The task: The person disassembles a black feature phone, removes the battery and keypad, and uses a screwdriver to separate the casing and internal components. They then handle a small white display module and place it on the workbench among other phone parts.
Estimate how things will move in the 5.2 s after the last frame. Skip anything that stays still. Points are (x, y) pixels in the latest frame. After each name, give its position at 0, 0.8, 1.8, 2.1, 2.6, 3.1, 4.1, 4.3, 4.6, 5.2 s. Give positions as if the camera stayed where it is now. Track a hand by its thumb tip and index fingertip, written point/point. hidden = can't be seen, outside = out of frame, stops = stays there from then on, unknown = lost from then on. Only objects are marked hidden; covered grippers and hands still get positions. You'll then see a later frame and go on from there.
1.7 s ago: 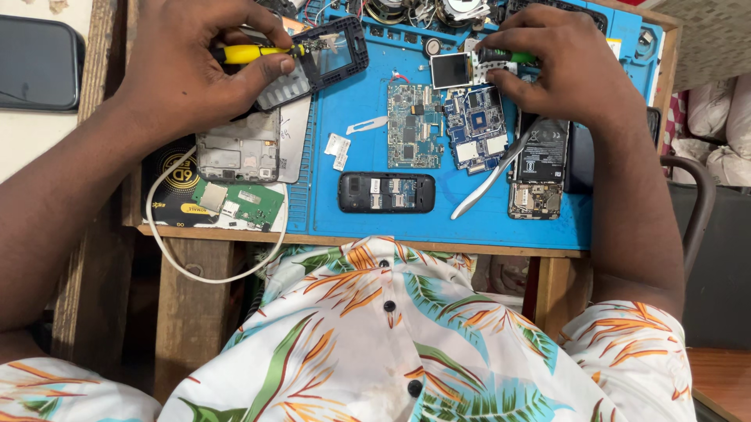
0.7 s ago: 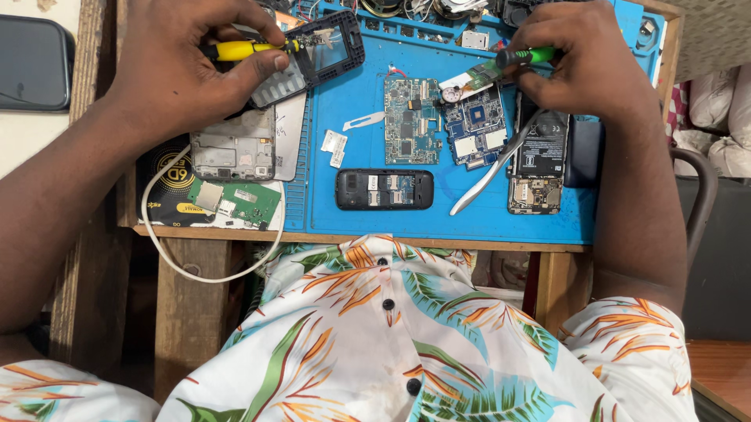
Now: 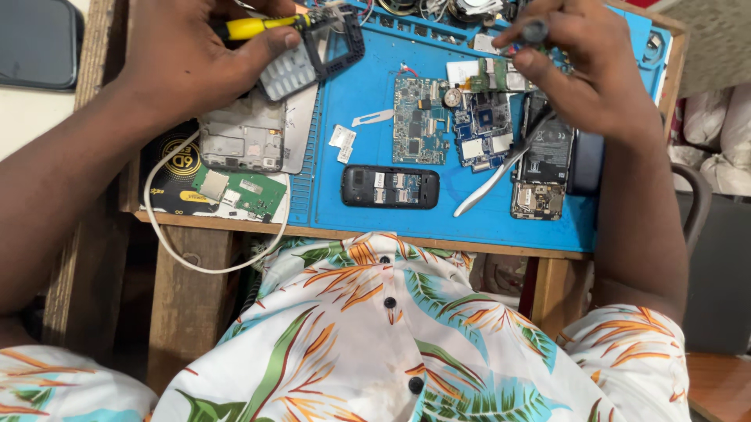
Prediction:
yellow screwdriver: (264, 25) (286, 58) (282, 56) (281, 69) (287, 90) (265, 45) (234, 22) (217, 12) stops
green and black screwdriver: (530, 34) (510, 109) (478, 143) (493, 134) (592, 82) (536, 106) (595, 71) (624, 64) (576, 75) (491, 135)
phone front casing with keypad: (310, 59) (331, 87) stops
white display module with keypad board: (488, 76) (488, 74) (488, 74) (488, 74) (488, 74) (490, 77) (530, 62) (550, 50) (522, 111) (450, 162)
left hand: (285, 40)/(278, 20) (300, 72)/(312, 54) (299, 69)/(298, 41) (304, 83)/(298, 56) (310, 104)/(308, 74) (283, 57)/(280, 35) (257, 41)/(259, 30) (304, 83)/(299, 72) (345, 133)/(353, 112) (430, 177)/(472, 87)
right hand: (514, 58)/(509, 48) (520, 126)/(513, 103) (459, 171)/(511, 122) (463, 155)/(533, 123) (558, 84)/(644, 77) (501, 109)/(517, 55) (543, 79)/(563, 51) (573, 61)/(574, 56) (547, 88)/(528, 64) (477, 156)/(452, 138)

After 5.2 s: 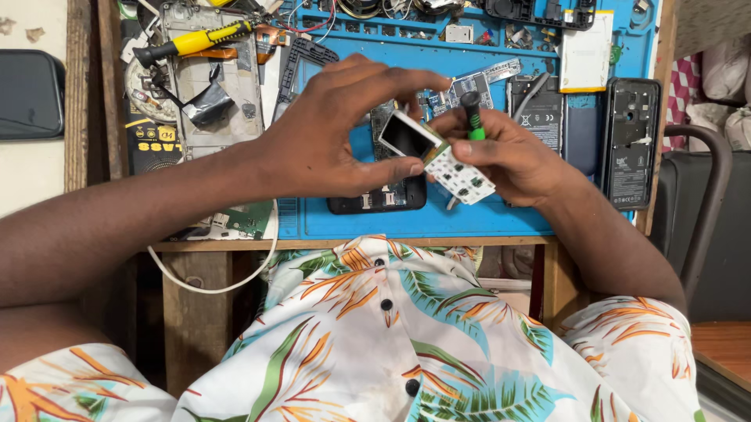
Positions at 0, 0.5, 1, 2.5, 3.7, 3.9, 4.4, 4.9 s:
green and black screwdriver: (474, 127) (464, 145) (537, 81) (482, 159) (594, 72) (605, 69) (611, 71) (618, 47)
white display module with keypad board: (437, 157) (423, 168) (483, 94) (418, 146) (364, 98) (364, 81) (372, 97) (364, 70)
left hand: (409, 174)/(439, 82) (409, 156)/(426, 92) (324, 43)/(312, 9) (390, 159)/(390, 138) (358, 117)/(389, 58) (349, 99)/(384, 54) (349, 102)/(401, 68) (360, 97)/(417, 95)
right hand: (460, 149)/(436, 133) (433, 178)/(424, 166) (491, 95)/(484, 94) (434, 168)/(438, 129) (532, 44)/(552, 30) (537, 43)/(556, 30) (553, 42)/(584, 25) (558, 42)/(597, 12)

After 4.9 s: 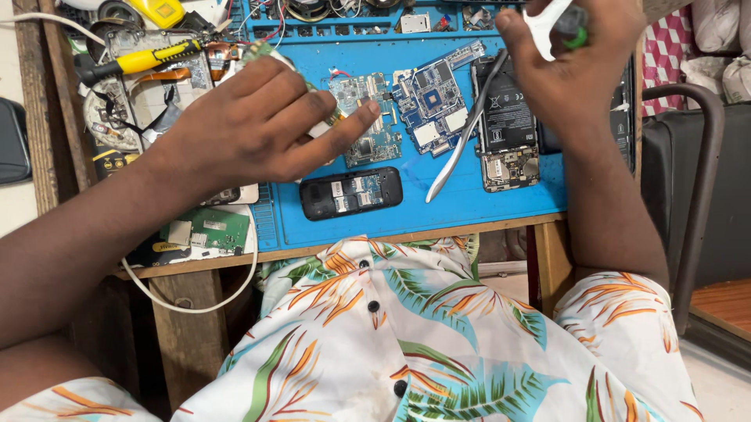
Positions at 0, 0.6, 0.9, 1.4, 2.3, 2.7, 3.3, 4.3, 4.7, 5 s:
green and black screwdriver: (573, 29) (506, 60) (464, 144) (470, 130) (458, 91) (455, 87) (444, 103) (426, 144) (438, 124) (436, 128)
white display module with keypad board: (303, 88) (317, 108) (328, 92) (329, 116) (398, 147) (413, 144) (390, 136) (388, 123) (394, 120) (396, 119)
black phone inner frame: hidden (466, 16) (404, 89) (386, 117) (356, 114) (366, 135) (361, 88) (375, 103) (379, 110) (382, 116)
left hand: (312, 112)/(367, 105) (303, 96)/(340, 90) (300, 103)/(343, 72) (336, 136)/(346, 46) (360, 131)/(372, 74) (358, 132)/(366, 60) (355, 125)/(373, 59) (355, 127)/(368, 62) (356, 122)/(364, 63) (352, 112)/(363, 55)
right hand: (513, 30)/outside (499, 45)/(494, 31) (434, 122)/(432, 109) (403, 140)/(409, 110) (411, 116)/(404, 112) (415, 106)/(407, 110) (397, 120)/(397, 63) (392, 157)/(388, 81) (394, 150)/(401, 77) (395, 149)/(399, 89)

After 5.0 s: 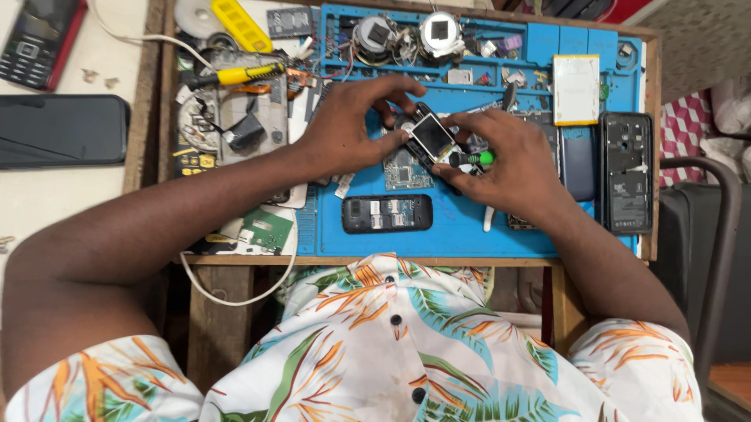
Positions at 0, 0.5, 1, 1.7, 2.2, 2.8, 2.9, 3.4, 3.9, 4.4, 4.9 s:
black phone inner frame: (429, 143) (425, 148) (425, 155) (430, 156) (427, 156) (425, 157) (423, 157) (427, 160) (425, 160) (417, 156) (415, 157)
left hand: (403, 136)/(421, 90) (397, 141)/(418, 86) (401, 145)/(409, 120) (408, 160)/(421, 95) (403, 160)/(424, 94) (401, 157)/(403, 147) (400, 164)/(397, 153) (402, 187)/(382, 167) (392, 175)/(400, 159) (410, 181)/(421, 121) (410, 180)/(415, 123)
right hand: (437, 173)/(447, 121) (439, 174)/(441, 130) (452, 171)/(449, 127) (454, 171)/(453, 125) (454, 173)/(452, 135) (453, 168)/(451, 137) (453, 168)/(451, 138) (454, 166)/(451, 138) (454, 167)/(450, 141) (453, 171)/(448, 141) (452, 166)/(444, 136)

